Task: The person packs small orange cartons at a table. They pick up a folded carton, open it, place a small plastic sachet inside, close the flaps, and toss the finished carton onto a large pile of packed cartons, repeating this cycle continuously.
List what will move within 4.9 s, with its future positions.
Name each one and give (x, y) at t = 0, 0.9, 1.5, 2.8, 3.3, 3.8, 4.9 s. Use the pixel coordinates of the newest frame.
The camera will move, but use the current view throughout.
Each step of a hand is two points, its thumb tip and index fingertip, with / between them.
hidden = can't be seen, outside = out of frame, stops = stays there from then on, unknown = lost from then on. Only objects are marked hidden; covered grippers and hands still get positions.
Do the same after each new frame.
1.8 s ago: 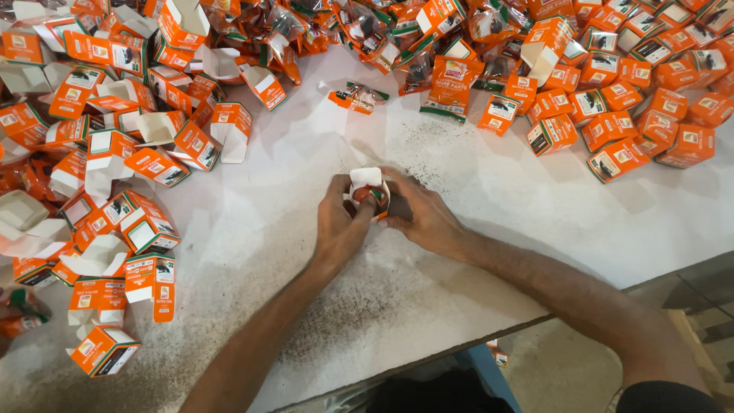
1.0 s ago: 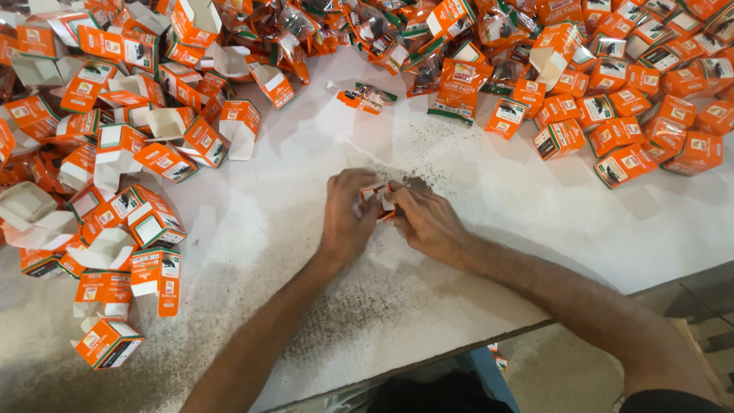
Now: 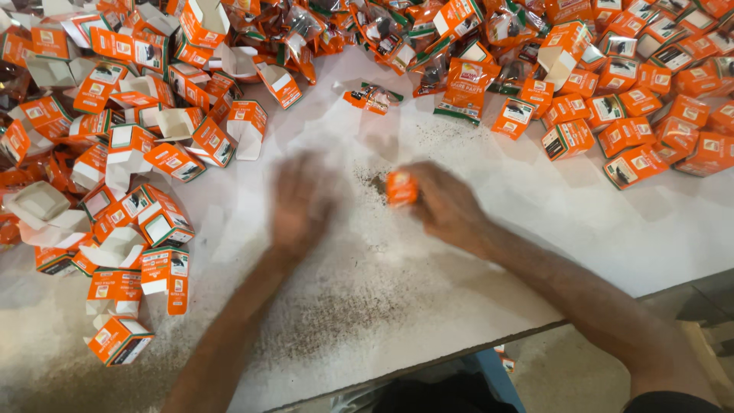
small orange carton: (401, 187) (493, 111) (493, 111) (493, 111) (493, 111) (493, 111) hidden
small orange carton: (211, 141) (409, 179) (392, 198) (376, 201) (384, 206) (386, 205) (545, 120)
orange and clear plastic sachet: (372, 98) (383, 95) (378, 210) (375, 202) hidden hidden hidden
left hand: (333, 196)/(331, 170) (391, 103)/(381, 77) (376, 219)/(377, 209) (358, 197)/(367, 196) (385, 227)/(385, 201) (372, 230)/(381, 215) (368, 232)/(368, 201)
right hand: (413, 203)/(408, 163) (407, 198)/(414, 166) (390, 226)/(389, 188) (396, 226)/(380, 197) (396, 224)/(401, 191) (389, 228)/(384, 185) (517, 107)/(570, 57)

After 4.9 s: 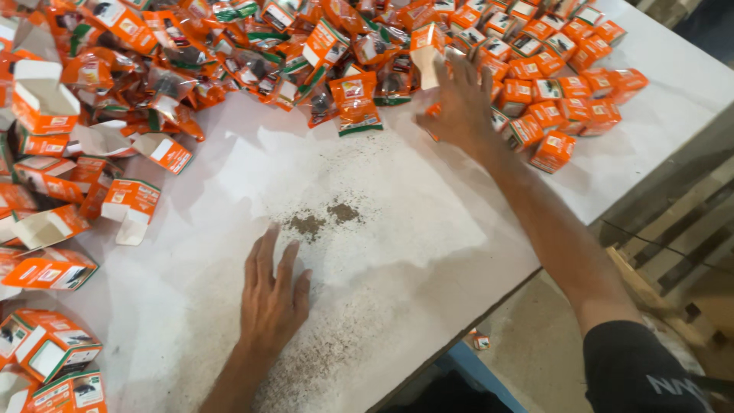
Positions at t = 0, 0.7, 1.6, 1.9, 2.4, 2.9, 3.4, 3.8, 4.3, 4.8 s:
small orange carton: hidden hidden hidden hidden (301, 78) (282, 122) (332, 222) (319, 237) (330, 255) (311, 259)
orange and clear plastic sachet: hidden hidden hidden hidden hidden (249, 226) (216, 226) (232, 237) (307, 269) (312, 273)
orange sachet with green edge: (356, 102) (356, 102) (356, 102) (356, 102) (356, 102) (233, 258) (159, 280) stops
left hand: (306, 272)/(295, 242) (325, 264)/(312, 229) outside (46, 29)/outside (227, 68)/(193, 17) (295, 294)/(292, 265) (229, 253)/(211, 233) (241, 253)/(233, 240) (307, 298)/(300, 292) (315, 291)/(304, 266)
right hand: (409, 112)/(438, 58) (290, 73)/(312, 56) (354, 118)/(380, 60) (379, 25)/(377, 23) (284, 54)/(300, 33) (271, 118)/(277, 110) (343, 229)/(327, 199) (319, 267)/(311, 211) (327, 280)/(324, 240) (328, 277)/(319, 242)

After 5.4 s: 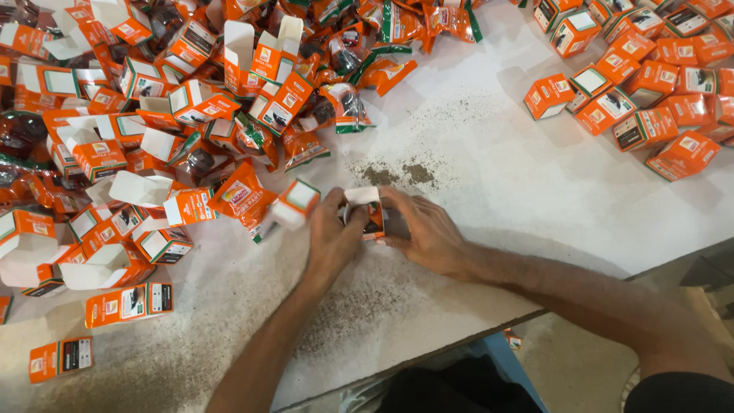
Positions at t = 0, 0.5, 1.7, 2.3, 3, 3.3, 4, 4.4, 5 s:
small orange carton: (366, 215) (367, 219) (396, 184) (516, 79) stops
small orange carton: (296, 203) (296, 203) (296, 203) (404, 182) (387, 210) (391, 212) (372, 211) (372, 212) (377, 217)
orange and clear plastic sachet: (304, 147) (304, 147) (304, 147) (304, 147) (333, 209) (377, 221) (370, 210) (371, 214) hidden
orange and clear plastic sachet: (346, 108) (346, 108) (346, 108) (345, 101) (302, 156) stops
left hand: (365, 206)/(359, 203) (353, 212)/(357, 214) (339, 233)/(325, 203) (356, 124)/(368, 100) (336, 229)/(349, 191) (364, 247)/(364, 233) (370, 213)/(368, 203) (360, 210)/(371, 204) (383, 242)/(379, 214)
right hand: (383, 243)/(386, 191) (390, 240)/(372, 211) (418, 207)/(395, 185) (400, 205)/(412, 165) (388, 238)/(391, 189) (383, 241)/(378, 195) (381, 238)/(383, 182) (392, 235)/(379, 203) (385, 231)/(393, 201)

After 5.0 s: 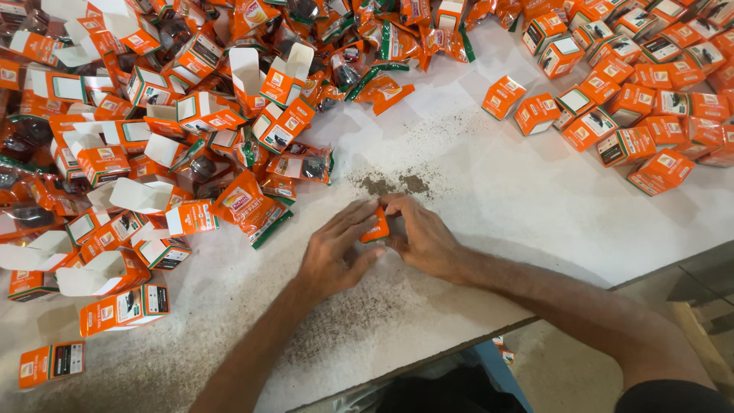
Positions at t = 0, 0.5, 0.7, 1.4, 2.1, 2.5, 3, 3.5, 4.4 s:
small orange carton: (374, 225) (382, 226) (395, 185) (479, 81) stops
small orange carton: (286, 125) (286, 125) (286, 125) (385, 192) (373, 201) (373, 213) (367, 213) (372, 220) (431, 143)
orange and clear plastic sachet: (302, 165) (302, 165) (302, 165) (312, 164) (374, 217) (373, 217) (364, 214) hidden hidden
left hand: (379, 250)/(375, 222) (378, 257)/(375, 233) (349, 208)/(342, 178) (317, 190)/(337, 152) (367, 233)/(374, 213) (370, 218)/(370, 203) (368, 221)/(370, 207) (367, 230)/(366, 213) (328, 189)/(318, 168)
right hand: (381, 240)/(389, 210) (386, 238)/(377, 220) (401, 197)/(400, 175) (384, 216)/(390, 178) (380, 239)/(379, 202) (376, 241)/(370, 202) (381, 240)/(375, 214) (378, 238)/(386, 210) (417, 177)/(433, 146)

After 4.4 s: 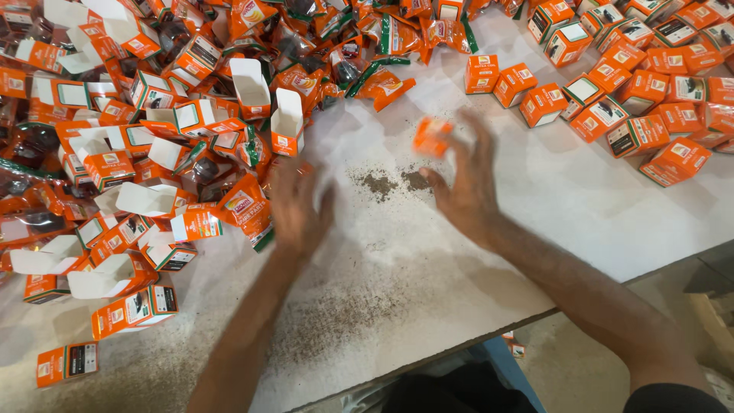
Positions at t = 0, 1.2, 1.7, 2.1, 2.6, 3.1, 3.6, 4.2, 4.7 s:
small orange carton: (432, 138) (501, 94) stops
small orange carton: (287, 126) (392, 214) (376, 203) (370, 208) (368, 209) (371, 208) (374, 215) (384, 213) (470, 96)
small orange carton: (196, 224) (196, 224) (196, 224) (196, 224) (196, 224) (196, 224) (196, 224) (196, 224) (208, 234)
orange and clear plastic sachet: (284, 178) (371, 219) (371, 209) (368, 211) (367, 212) hidden hidden hidden hidden
left hand: (331, 187)/(320, 166) (378, 232)/(365, 221) (376, 213)/(377, 206) (374, 206)/(372, 195) (352, 204)/(368, 204) (366, 203)/(365, 186) (375, 225)/(374, 213) (355, 246)/(360, 215) (259, 247)/(227, 219)
right hand: (419, 172)/(435, 141) (383, 239)/(382, 203) (382, 238)/(374, 194) (386, 238)/(382, 187) (396, 229)/(377, 199) (389, 240)/(382, 201) (386, 232)/(392, 205) (396, 231)/(373, 190) (370, 263)/(357, 210)

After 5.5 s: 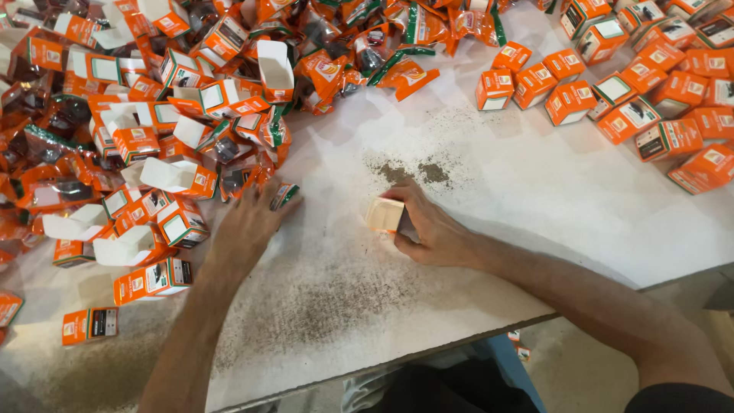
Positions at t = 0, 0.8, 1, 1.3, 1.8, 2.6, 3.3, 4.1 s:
small orange carton: (387, 216) (379, 201) (380, 200) (370, 210) (371, 212) (380, 220) (385, 220) (548, 57)
small orange carton: (275, 71) (275, 71) (275, 71) (275, 71) (275, 71) (275, 71) (275, 71) (396, 185)
orange sachet with green edge: (275, 193) (372, 210) (386, 210) (372, 212) (369, 215) hidden hidden hidden
left hand: (264, 219)/(294, 193) (380, 237)/(377, 207) (384, 218)/(381, 207) (369, 208)/(371, 209) (350, 207)/(367, 206) (378, 232)/(375, 221) (381, 252)/(381, 226) (320, 155)/(287, 128)
right hand: (395, 236)/(384, 197) (393, 231)/(387, 189) (395, 232)/(386, 189) (391, 235)/(386, 188) (397, 233)/(377, 204) (390, 236)/(384, 199) (390, 233)/(374, 205) (397, 211)/(402, 162)

